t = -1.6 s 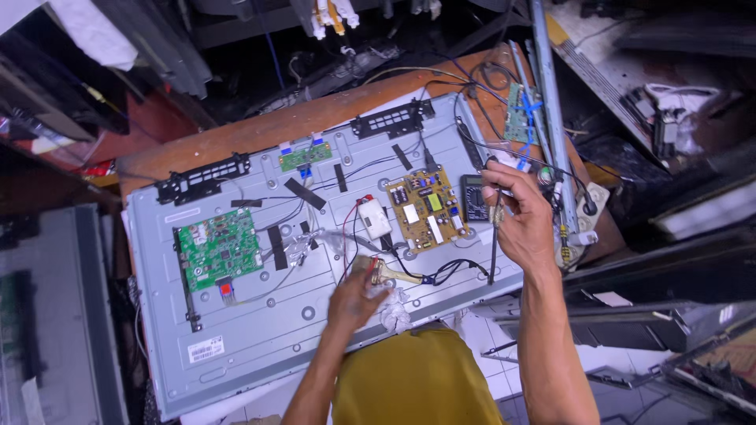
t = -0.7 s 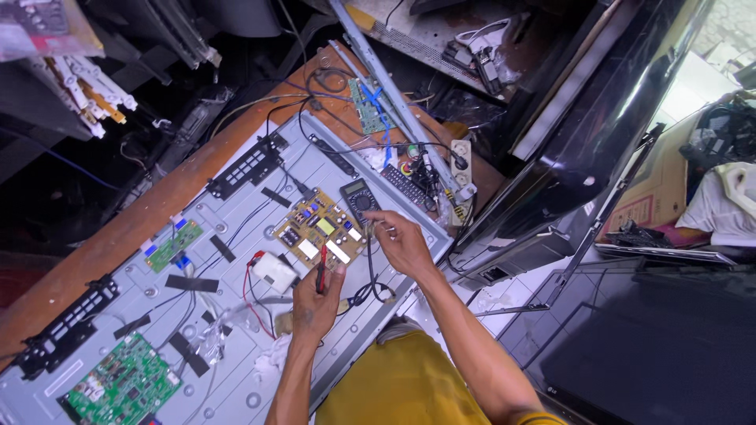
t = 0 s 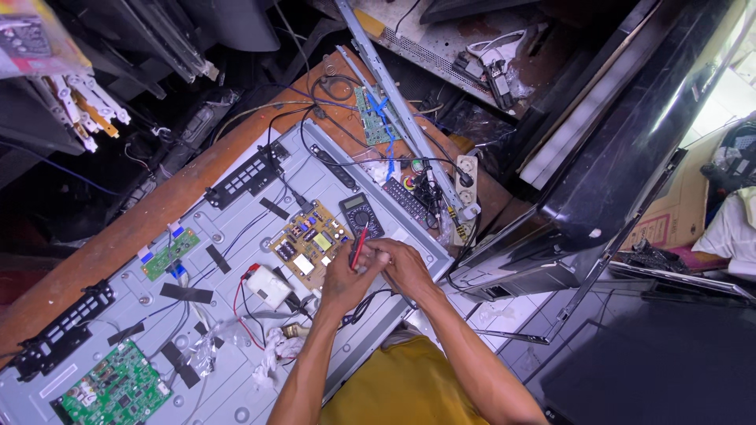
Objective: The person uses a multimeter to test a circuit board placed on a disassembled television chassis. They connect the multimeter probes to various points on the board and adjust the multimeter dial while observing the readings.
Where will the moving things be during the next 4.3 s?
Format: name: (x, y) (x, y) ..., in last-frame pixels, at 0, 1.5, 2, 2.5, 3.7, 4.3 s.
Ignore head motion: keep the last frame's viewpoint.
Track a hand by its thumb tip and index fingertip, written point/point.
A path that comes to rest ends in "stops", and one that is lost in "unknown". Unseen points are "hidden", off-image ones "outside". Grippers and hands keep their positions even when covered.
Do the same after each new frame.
red test probe: (359, 247) (457, 183) (467, 187) (466, 183) (471, 191) (460, 182)
black test probe: (352, 254) (451, 182) hidden hidden hidden hidden
black power cord: (366, 301) (414, 256) (412, 253) (405, 263) hidden (369, 288)
left hand: (385, 260)/(371, 255) (454, 190)/(451, 193) (456, 185)/(453, 196) (452, 195)/(465, 183) (473, 200)/(469, 205) (463, 192)/(461, 166)
right hand: (381, 259)/(363, 244) (436, 203)/(436, 202) (468, 198)/(472, 189) (445, 194)/(463, 188) (420, 178)/(454, 155) (430, 178)/(463, 149)

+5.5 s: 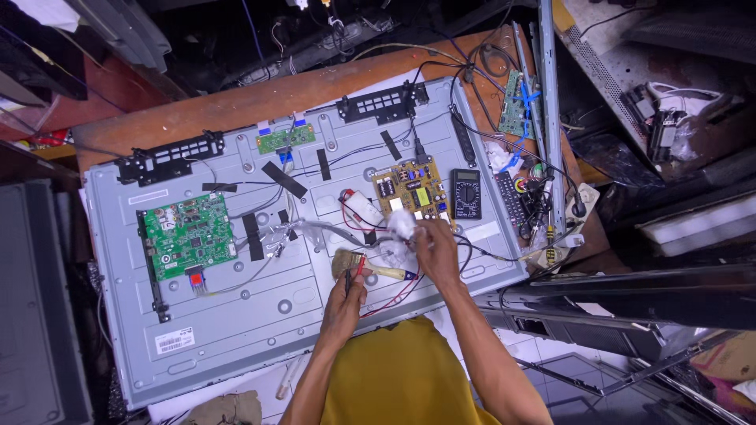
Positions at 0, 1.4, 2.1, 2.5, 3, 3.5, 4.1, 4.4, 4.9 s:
red test probe: (359, 268) (327, 271) (353, 261) (383, 247) (374, 249) (354, 256) (370, 240) (412, 212) (506, 178)
black test probe: (348, 281) (322, 282) (347, 261) (379, 247) (371, 251) (351, 258) (366, 242) (405, 212) (500, 175)
crumpled white tissue: (400, 234) (292, 299) (292, 299) (301, 283) (328, 282) (320, 270) (334, 265) hidden hidden
left hand: (356, 277)/(370, 274) (329, 278)/(334, 271) (350, 273)/(360, 262) (301, 337)/(310, 277) (318, 276)/(324, 277) (332, 258)/(331, 271) (330, 250)/(344, 259) (345, 235)/(352, 233) (357, 218)/(348, 210)
right hand: (419, 231)/(414, 222) (340, 304)/(328, 267) (352, 287)/(345, 264) (378, 261)/(374, 243) (367, 269)/(365, 251) (348, 274)/(344, 262) (365, 259)/(361, 247) (402, 229)/(396, 219) (493, 207)/(497, 188)

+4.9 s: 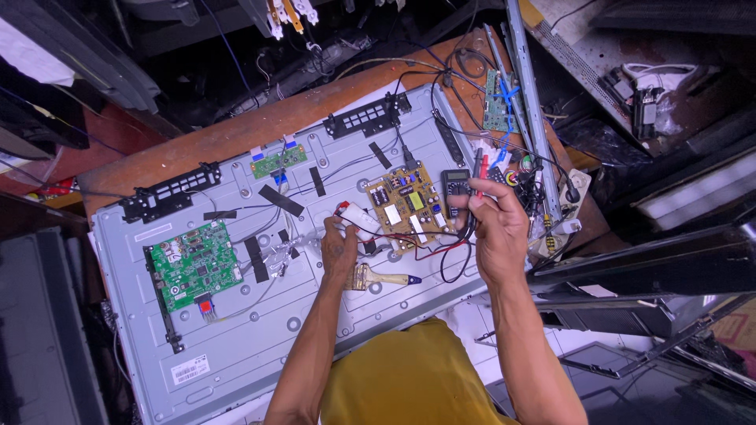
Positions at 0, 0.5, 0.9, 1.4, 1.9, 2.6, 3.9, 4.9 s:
red test probe: (482, 172) (414, 205) (443, 213) (456, 214) (426, 219) (400, 250) (394, 264) (409, 244)
black test probe: (476, 170) (409, 207) (442, 208) (450, 207) (416, 212) (395, 248) (388, 263) (373, 271)
crumpled white tissue: hidden hidden hidden hidden (341, 272) (319, 273) (316, 290) (316, 290)
left hand: (352, 228)/(343, 222) (382, 225)/(343, 213) (378, 228)/(337, 194) (364, 234)/(334, 196) (349, 266)/(354, 257) (325, 274)/(321, 264) (380, 261)/(383, 255) (376, 260)/(383, 248)
right hand: (474, 201)/(475, 182) (398, 207)/(402, 183) (429, 205)/(428, 188) (447, 208)/(440, 194) (417, 215)/(410, 203) (379, 242)/(378, 246) (380, 263)/(382, 252) (409, 245)/(400, 237)

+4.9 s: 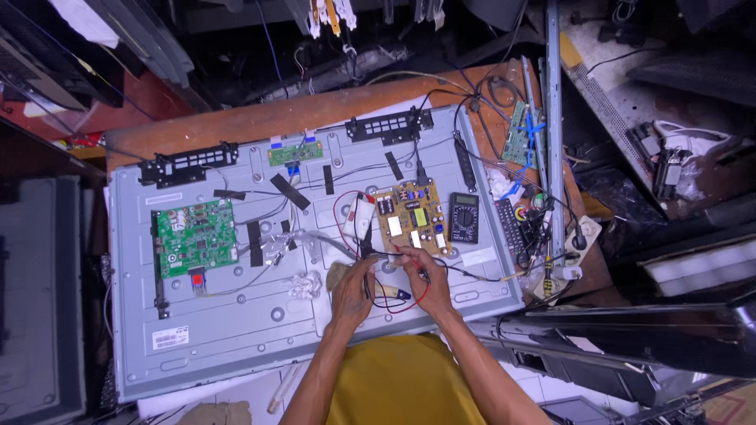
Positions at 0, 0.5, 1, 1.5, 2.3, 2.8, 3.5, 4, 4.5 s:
red test probe: (405, 259) (407, 260) (405, 238) (408, 240) (413, 244) (410, 242) (414, 251) (410, 258) (406, 256)
black test probe: (365, 277) (355, 221) (354, 200) (364, 196) (375, 191) (376, 194) (382, 280) (374, 275) (370, 262)
left hand: (370, 268)/(379, 258) (353, 229)/(361, 209) (366, 216)/(365, 195) (365, 221)/(371, 192) (369, 220)/(383, 193) (365, 220)/(385, 198) (392, 273)/(396, 267) (378, 266)/(386, 259) (374, 264)/(374, 244)
right hand: (405, 260)/(398, 250) (400, 260)/(396, 251) (395, 234)/(390, 223) (399, 238)/(395, 228) (403, 242)/(399, 232) (402, 240)/(399, 229) (405, 248)/(402, 237) (407, 258)/(403, 250) (402, 258)/(401, 250)

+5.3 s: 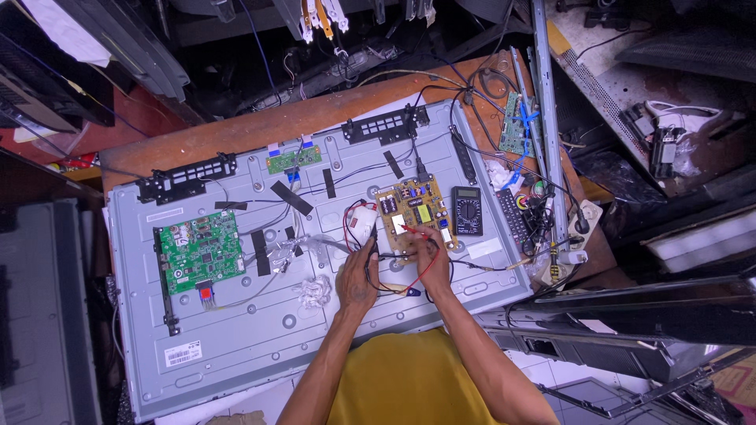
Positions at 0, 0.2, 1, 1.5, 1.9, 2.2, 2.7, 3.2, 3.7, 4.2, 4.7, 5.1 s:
red test probe: (416, 233) (418, 232) (402, 268) (403, 256) (387, 258) (373, 248) (348, 232) (383, 221) (401, 160) (413, 140) (391, 182) (399, 161)
black test probe: (372, 243) (372, 244) (364, 263) (318, 238) (257, 210) (292, 204) (353, 232) (342, 233) (243, 205) (250, 189) hidden hidden
left hand: (372, 256)/(373, 239) (371, 258)/(372, 241) (368, 265)/(369, 252) (318, 243)/(321, 233) (256, 230)/(241, 197) (304, 222)/(304, 209) (367, 261)/(353, 245) (338, 273)/(333, 219) (249, 208)/(261, 196) (260, 169)/(273, 140) (360, 245)/(368, 227) (362, 242)/(364, 222)
right hand: (417, 234)/(415, 228) (425, 234)/(420, 228) (398, 276)/(396, 268) (400, 256)/(403, 258) (390, 242)/(380, 234) (381, 246)/(368, 234) (370, 232)/(362, 226) (386, 223)/(378, 218) (398, 142)/(409, 135) (427, 129)/(426, 124) (399, 185)/(391, 175) (411, 162)/(402, 156)

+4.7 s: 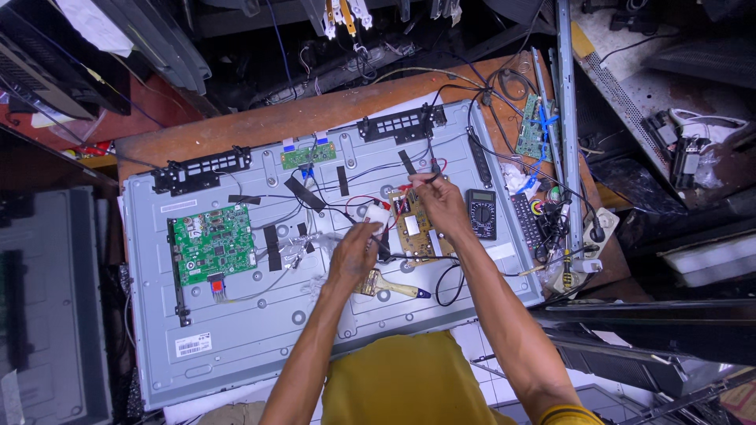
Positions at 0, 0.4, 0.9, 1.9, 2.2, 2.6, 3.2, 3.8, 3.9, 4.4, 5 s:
red test probe: (410, 185) (420, 166) (418, 176) (447, 198) (489, 180) (474, 170) (436, 192) (481, 161) (461, 169) (428, 205) (419, 216)
black test probe: hidden hidden hidden (390, 247) (391, 239) (395, 239) (381, 229) (377, 226) (382, 233) (383, 236) (392, 235)
left hand: (374, 247)/(383, 229) (375, 244)/(378, 223) (357, 249)/(355, 218) (388, 252)/(392, 245) (391, 242)/(392, 236) (397, 241)/(397, 238) (381, 235)/(369, 212) (381, 232)/(376, 217) (388, 233)/(387, 229) (387, 235)/(391, 228) (386, 249)/(400, 228)
right hand: (418, 189)/(411, 179) (433, 167)/(424, 161) (428, 175)/(421, 169) (456, 200)/(449, 194) (504, 181)/(499, 178) (492, 172)/(487, 171) (449, 180)/(442, 179) (487, 165)/(480, 153) (464, 175)/(458, 162) (424, 207)/(416, 210) (420, 221)/(415, 217)

